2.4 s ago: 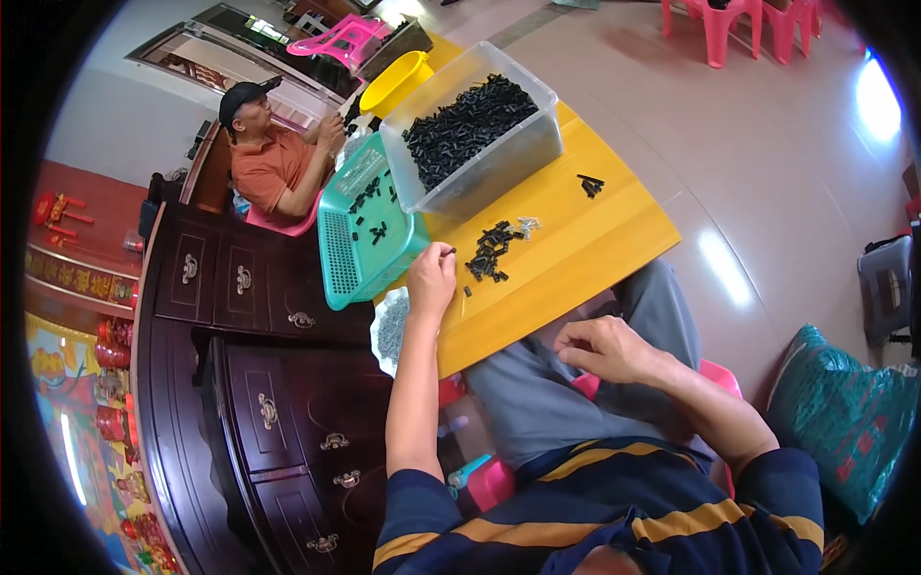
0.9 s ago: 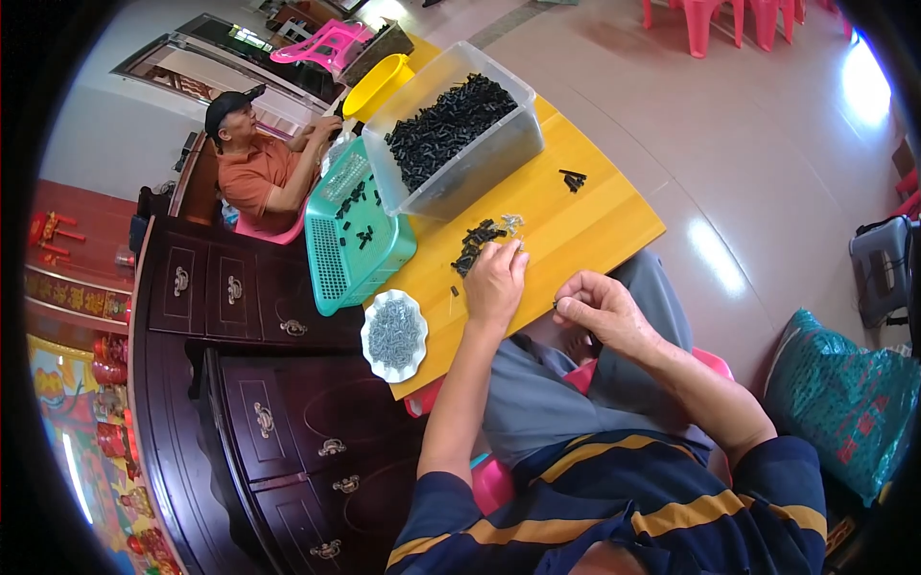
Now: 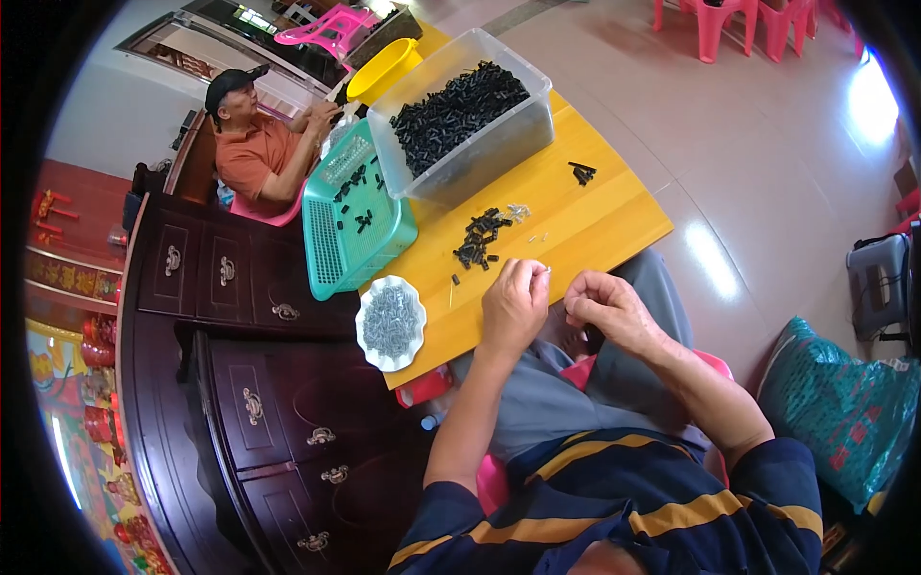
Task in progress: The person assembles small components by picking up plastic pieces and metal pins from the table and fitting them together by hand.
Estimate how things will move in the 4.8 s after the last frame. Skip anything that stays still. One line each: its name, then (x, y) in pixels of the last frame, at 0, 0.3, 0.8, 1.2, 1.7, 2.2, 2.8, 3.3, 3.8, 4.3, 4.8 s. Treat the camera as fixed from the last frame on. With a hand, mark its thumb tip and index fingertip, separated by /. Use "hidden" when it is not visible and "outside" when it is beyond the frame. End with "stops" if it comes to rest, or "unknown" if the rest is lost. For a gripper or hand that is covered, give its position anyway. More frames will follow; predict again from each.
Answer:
short black plastic clip body: hidden hidden hidden (568, 293) (565, 300) (562, 314) (563, 310) (565, 304) (565, 303) (565, 303) (567, 292)
small metal spring pin: hidden hidden hidden (526, 286) (556, 299) hidden hidden hidden hidden hidden hidden
left hand: (542, 270)/(536, 269) (521, 243)/(515, 241) (538, 246)/(528, 247) (524, 285)/(524, 284) (554, 305)/(547, 286) (564, 324)/(556, 305) (480, 276)/(472, 261) (479, 250)/(478, 249) (481, 246)/(478, 246) (485, 239)/(481, 239) (592, 202)/(584, 202)

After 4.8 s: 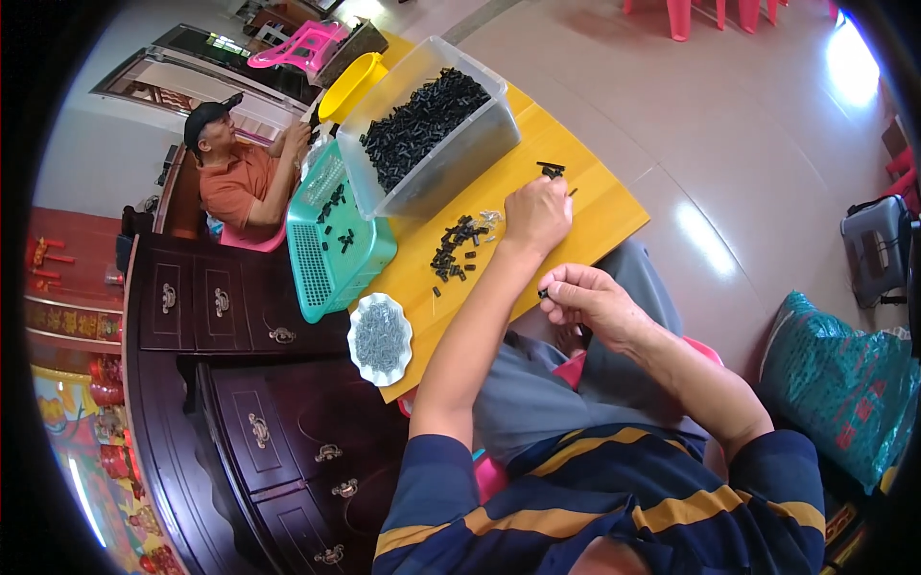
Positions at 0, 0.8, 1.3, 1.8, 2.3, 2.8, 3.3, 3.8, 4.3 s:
short black plastic clip body: (544, 293) (548, 287) (548, 286) (551, 289) (545, 299) (538, 306) stops
thin black plastic lever: hidden hidden hidden hidden (501, 305) (525, 309) (531, 313) stops
left hand: (566, 197)/(558, 198) (444, 257)/(442, 254) (456, 252)/(454, 251) (459, 265)/(454, 263) (499, 305)/(498, 293) (529, 316)/(524, 302) (524, 317)/(522, 308) (534, 321)/(525, 311) (539, 319)/(527, 309)
right hand: (552, 285)/(543, 287) (556, 279)/(548, 281) (557, 279)/(549, 282) (561, 279)/(553, 282) (555, 290)/(548, 292) (550, 297)/(546, 296) (547, 307)/(545, 302) (546, 309)/(542, 305) (550, 297)/(541, 293)

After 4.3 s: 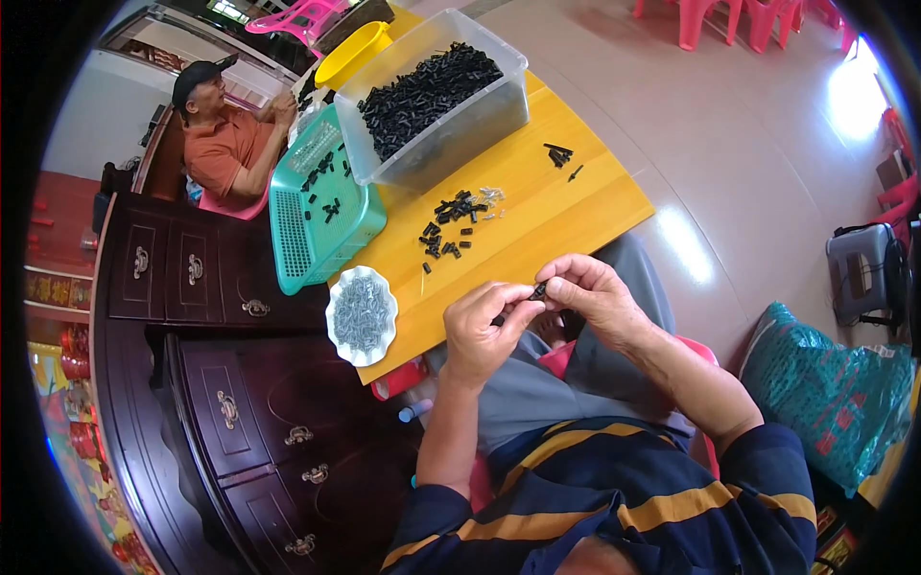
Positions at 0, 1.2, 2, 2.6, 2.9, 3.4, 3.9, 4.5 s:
short black plastic clip body: (541, 290) (546, 297) (524, 295) (526, 299) (509, 299) (390, 271) (312, 253) (312, 253)
left hand: (538, 304)/(526, 293) (558, 318)/(538, 285) (537, 304)/(523, 283) (537, 303)/(525, 288) (521, 304)/(509, 285) (327, 239)/(309, 219) (455, 271)/(447, 252) (472, 265)/(459, 254)

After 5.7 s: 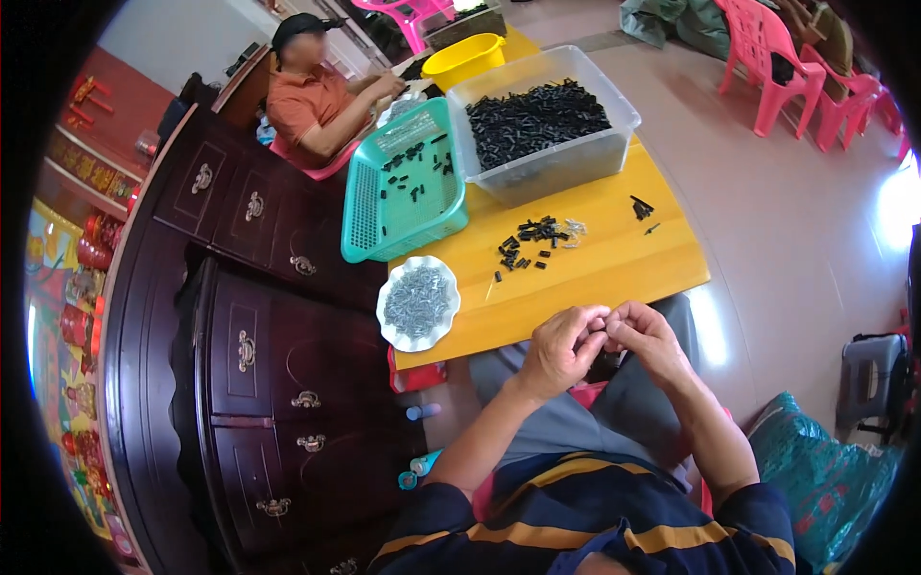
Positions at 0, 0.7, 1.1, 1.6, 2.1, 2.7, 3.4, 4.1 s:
left hand: (602, 334)/(601, 311) (571, 253)/(568, 246) (585, 246)/(577, 243) (578, 311)/(576, 309) (592, 323)/(590, 319) (557, 301)/(552, 291) (522, 268)/(519, 264) (572, 324)/(573, 320)

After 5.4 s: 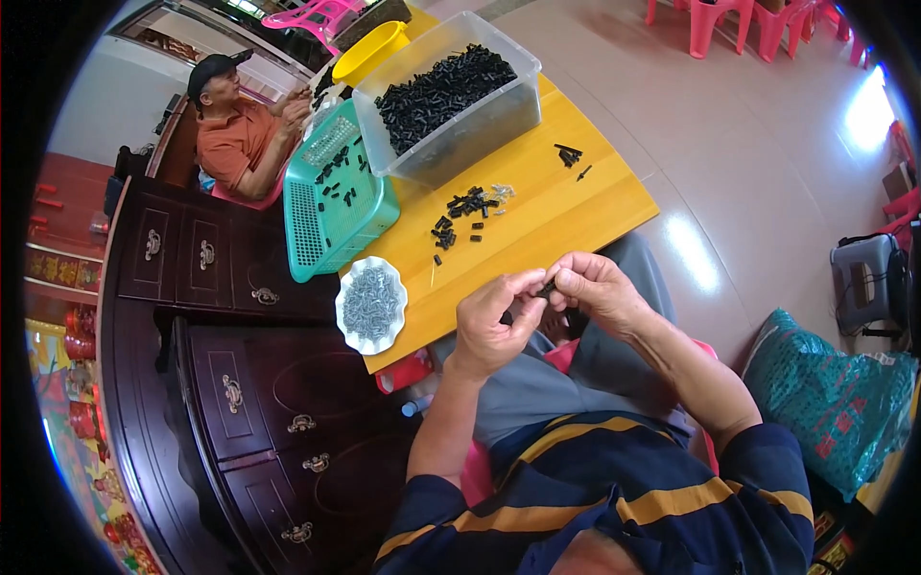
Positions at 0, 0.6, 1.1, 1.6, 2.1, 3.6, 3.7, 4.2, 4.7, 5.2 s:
short black plastic clip body: (548, 286) (554, 286) (550, 281) (551, 282) (555, 280) (491, 268) hidden hidden hidden hidden
left hand: (535, 296)/(538, 279) (567, 300)/(558, 261) (556, 289)/(550, 267) (556, 289)/(549, 269) (561, 290)/(556, 262) (493, 276)/(492, 257) (433, 251)/(432, 235) (432, 257)/(424, 246) (453, 265)/(445, 258) (527, 282)/(527, 275)
right hand: (559, 272)/(550, 281) (563, 271)/(554, 294) (566, 264)/(542, 280) (563, 267)/(542, 283) (565, 267)/(542, 278) (546, 302)/(533, 308) (545, 313)/(535, 313) (544, 318)/(538, 310) (546, 318)/(540, 313) (552, 294)/(543, 289)

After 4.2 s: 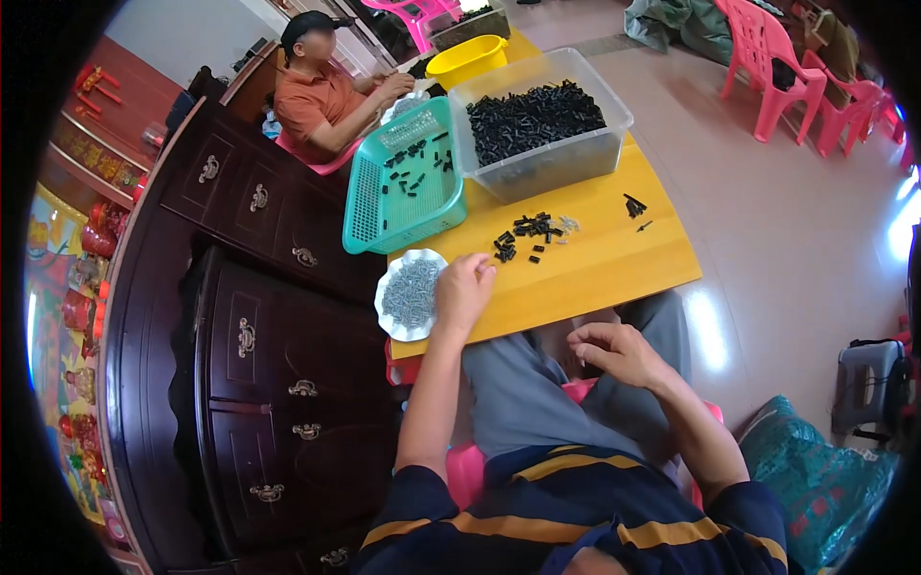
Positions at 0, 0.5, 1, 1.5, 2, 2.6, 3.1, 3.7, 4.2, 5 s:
short black plastic clip body: hidden hidden hidden (596, 316) (605, 308) (612, 302) (602, 308) hidden hidden hidden
left hand: (489, 266)/(484, 254) (505, 279)/(499, 270) (574, 312)/(576, 305) (591, 316)/(592, 312) (556, 282)/(553, 264) (564, 249)/(558, 245) (592, 310)/(589, 305) (598, 314)/(594, 310) (600, 312)/(591, 317) (566, 299)/(565, 300)
right hand: (581, 347)/(575, 340) (582, 349)/(576, 343) (595, 328)/(586, 321) (601, 318)/(596, 315) (610, 309)/(599, 304) (618, 297)/(605, 305) (607, 310)/(600, 315) (610, 311)/(604, 319) (610, 311)/(607, 318) (591, 247)/(597, 247)

